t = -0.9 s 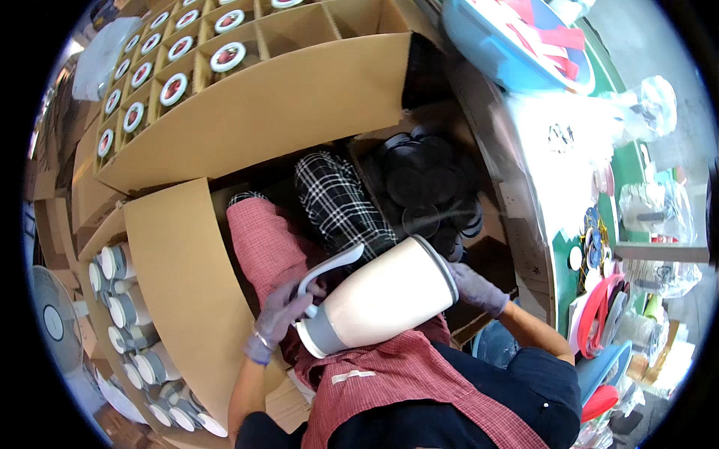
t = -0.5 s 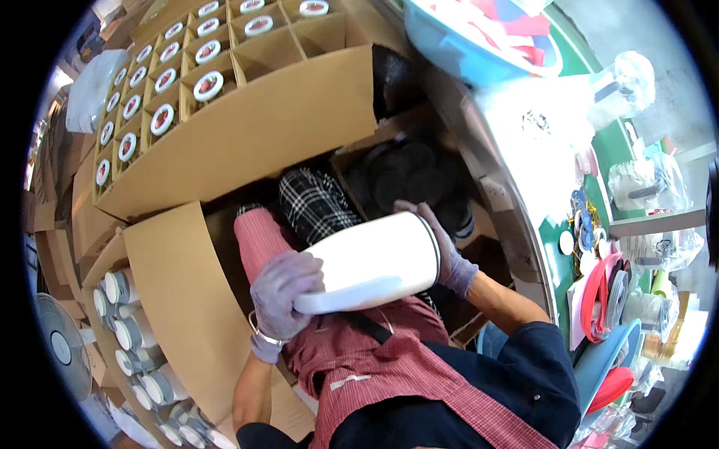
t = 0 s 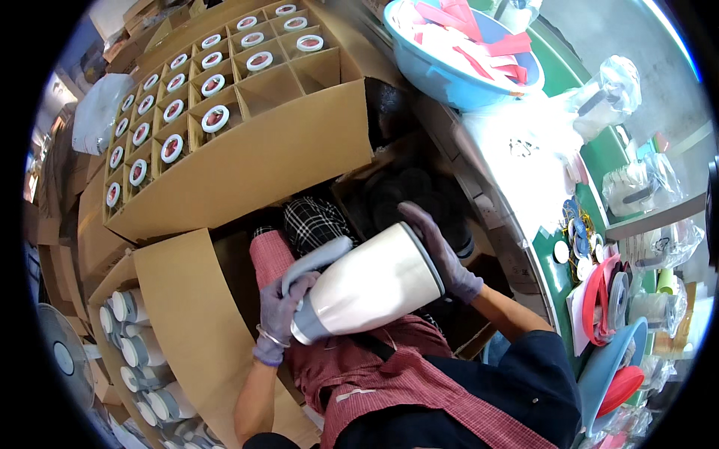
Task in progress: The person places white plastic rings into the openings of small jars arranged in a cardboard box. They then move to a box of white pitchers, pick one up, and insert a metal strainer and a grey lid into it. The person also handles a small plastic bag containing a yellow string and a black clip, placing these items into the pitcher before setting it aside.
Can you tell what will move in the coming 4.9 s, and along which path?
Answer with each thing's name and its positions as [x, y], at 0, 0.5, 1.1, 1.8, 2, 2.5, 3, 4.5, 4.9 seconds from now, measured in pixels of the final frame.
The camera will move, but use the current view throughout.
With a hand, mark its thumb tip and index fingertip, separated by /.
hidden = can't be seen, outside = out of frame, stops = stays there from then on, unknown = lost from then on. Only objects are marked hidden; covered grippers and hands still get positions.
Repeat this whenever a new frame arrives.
white pitcher with grey handle: [365, 284] [370, 280] [356, 268] [337, 311] [332, 288] [304, 290] [324, 294] [310, 302] [308, 302]
round tag with yellow string: hidden hidden hidden hidden hidden hidden [584, 230] [294, 357] [337, 367]
left hand: [310, 286]/[314, 283] [318, 295]/[316, 283] [303, 279]/[301, 272] [300, 290]/[309, 296] [273, 285]/[279, 287] [309, 305]/[300, 278] [333, 358]/[322, 326] [270, 370]/[285, 365] [326, 357]/[344, 339]
right hand: [421, 229]/[396, 216] [421, 219]/[393, 213] [400, 221]/[384, 201] [368, 297]/[360, 278] [383, 261]/[383, 262] [442, 252]/[441, 241] [579, 225]/[582, 222] [365, 343]/[342, 327] [363, 393]/[336, 385]

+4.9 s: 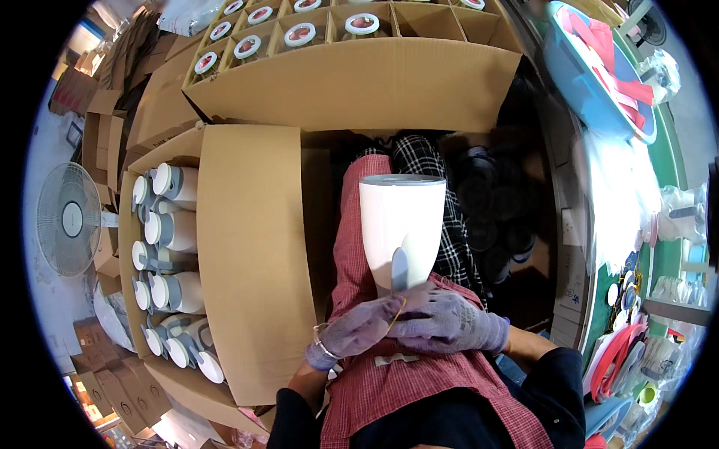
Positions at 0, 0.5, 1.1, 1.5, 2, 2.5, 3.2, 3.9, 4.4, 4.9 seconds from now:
white pitcher with grey handle: [401, 236] [400, 234] [408, 236] [408, 236] [408, 236] [408, 236] [389, 194] [697, 167] [694, 182] [691, 199]
round tag with yellow string: [395, 314] [340, 299] hidden hidden hidden hidden hidden hidden hidden hidden
clear plastic bag: hidden hidden [627, 184] [613, 181] [472, 118] [421, 152] [401, 155] [700, 167] [696, 183] [691, 199]
left hand: [390, 300]/[408, 288] [332, 267]/[342, 296] [369, 156]/[375, 147] [454, 151]/[462, 143] [371, 103]/[382, 102] [347, 192]/[357, 193] [388, 277]/[359, 243] [305, 153]/[296, 127] [172, 212]/[160, 209] [184, 180]/[157, 172]
right hand: [409, 351]/[390, 333] [435, 284]/[421, 276] [623, 165]/[627, 164] [615, 147]/[607, 145] [505, 134]/[498, 119] [456, 191]/[454, 190] [361, 295]/[352, 285] [671, 145]/[675, 131] [631, 116]/[637, 103] [618, 99]/[631, 71]

